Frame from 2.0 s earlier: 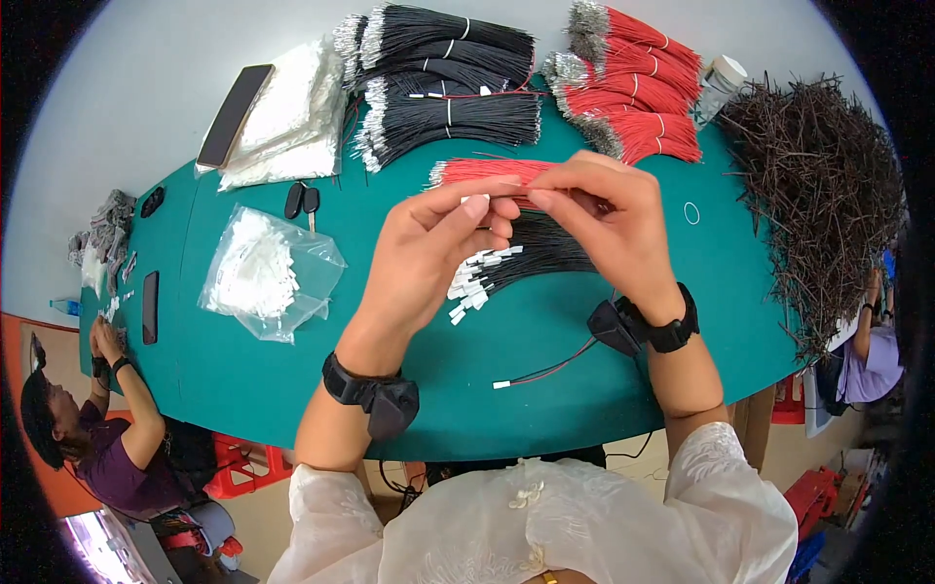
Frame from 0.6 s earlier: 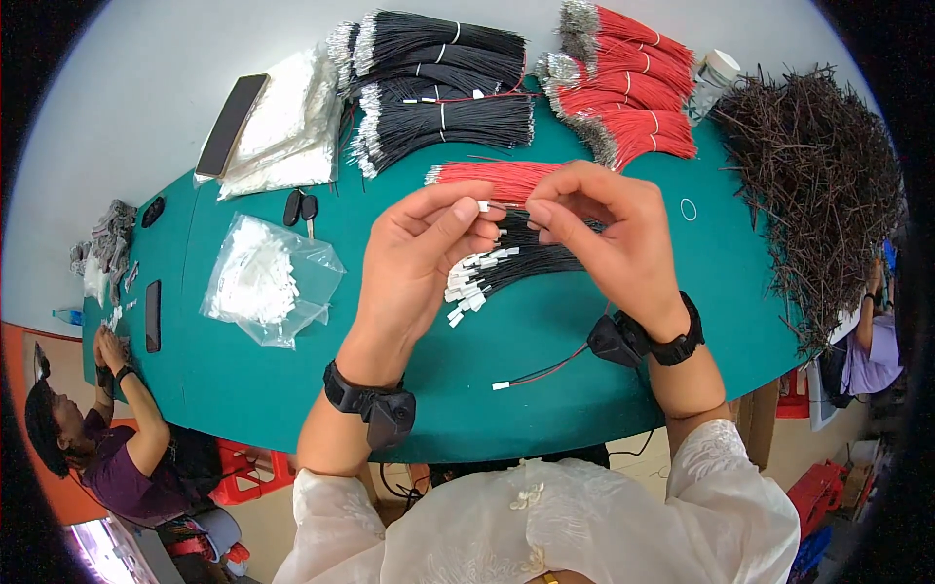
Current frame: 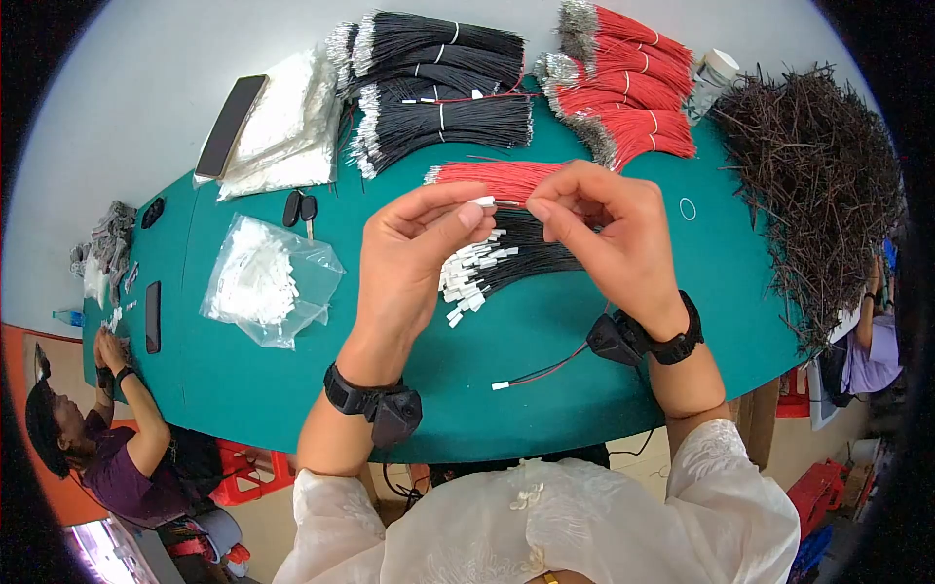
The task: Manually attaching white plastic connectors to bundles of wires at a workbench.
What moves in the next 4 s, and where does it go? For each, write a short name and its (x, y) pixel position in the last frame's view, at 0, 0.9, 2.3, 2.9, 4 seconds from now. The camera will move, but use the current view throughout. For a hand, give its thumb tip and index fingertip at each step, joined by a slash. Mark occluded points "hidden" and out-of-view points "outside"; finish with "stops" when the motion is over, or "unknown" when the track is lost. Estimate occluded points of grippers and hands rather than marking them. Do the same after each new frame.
black wire with white connector: (508, 207) (510, 220) (556, 359) stops
thin red wire: (519, 203) (516, 216) (564, 353) stops
black wire with white connector: hidden hidden hidden (452, 213) (487, 214)
thin red wire: hidden hidden hidden (496, 189) (493, 225)
left hand: (474, 211)/(477, 187) (486, 227)/(483, 207) (420, 229)/(417, 224) (420, 200)/(420, 192) (456, 216)/(455, 202)
right hand: (542, 208)/(541, 204) (531, 216)/(536, 218) (521, 180)/(517, 169) (523, 191)/(518, 183) (514, 233)/(512, 220)

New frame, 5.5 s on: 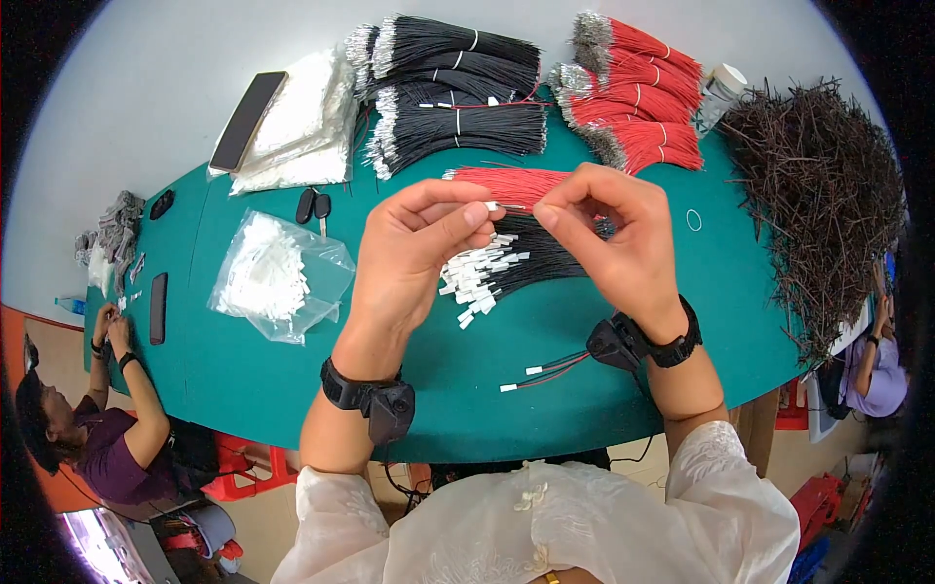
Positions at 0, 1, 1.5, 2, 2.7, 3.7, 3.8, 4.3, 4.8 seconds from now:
black wire with white connector: (517, 212) (515, 216) (513, 217) (513, 218) (564, 277) (567, 350) stops
thin red wire: (526, 207) (524, 215) (523, 219) (524, 220) (518, 227) (570, 343) stops
left hand: (475, 203)/(482, 191) (473, 195)/(482, 207) (474, 195)/(483, 210) (478, 196)/(486, 212) (495, 208)/(500, 222) (477, 262)/(471, 255) (469, 258)/(464, 254) (462, 230)/(462, 228) (472, 216)/(478, 212)

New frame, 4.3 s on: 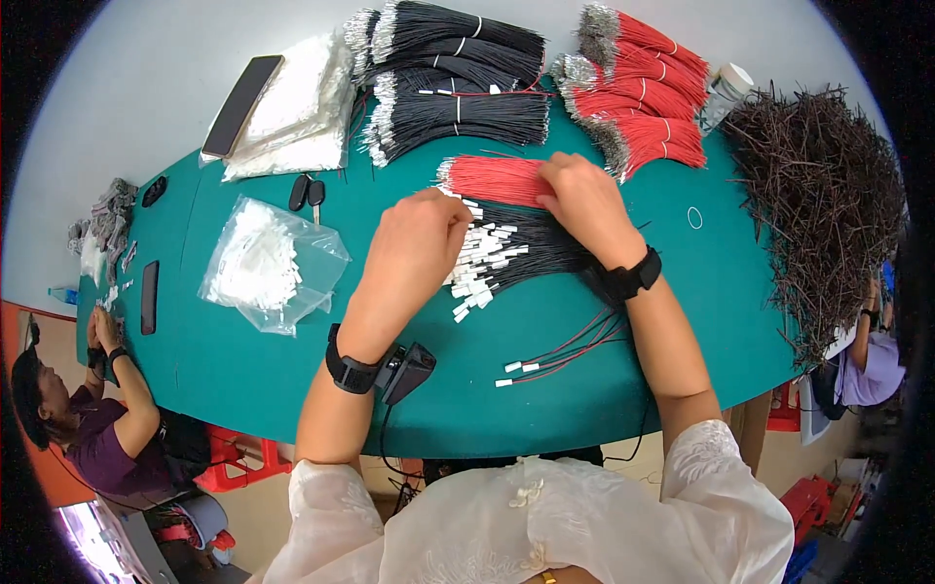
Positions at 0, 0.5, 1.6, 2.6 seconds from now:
thin red wire: hidden (527, 182) (542, 165) (554, 187)
left hand: (461, 220)/(461, 218) (472, 206)/(479, 203) (448, 169)/(456, 174) (451, 169)/(459, 179)
right hand: (548, 189)/(553, 185) (557, 187)/(562, 184) (588, 175)/(589, 165) (596, 192)/(595, 179)

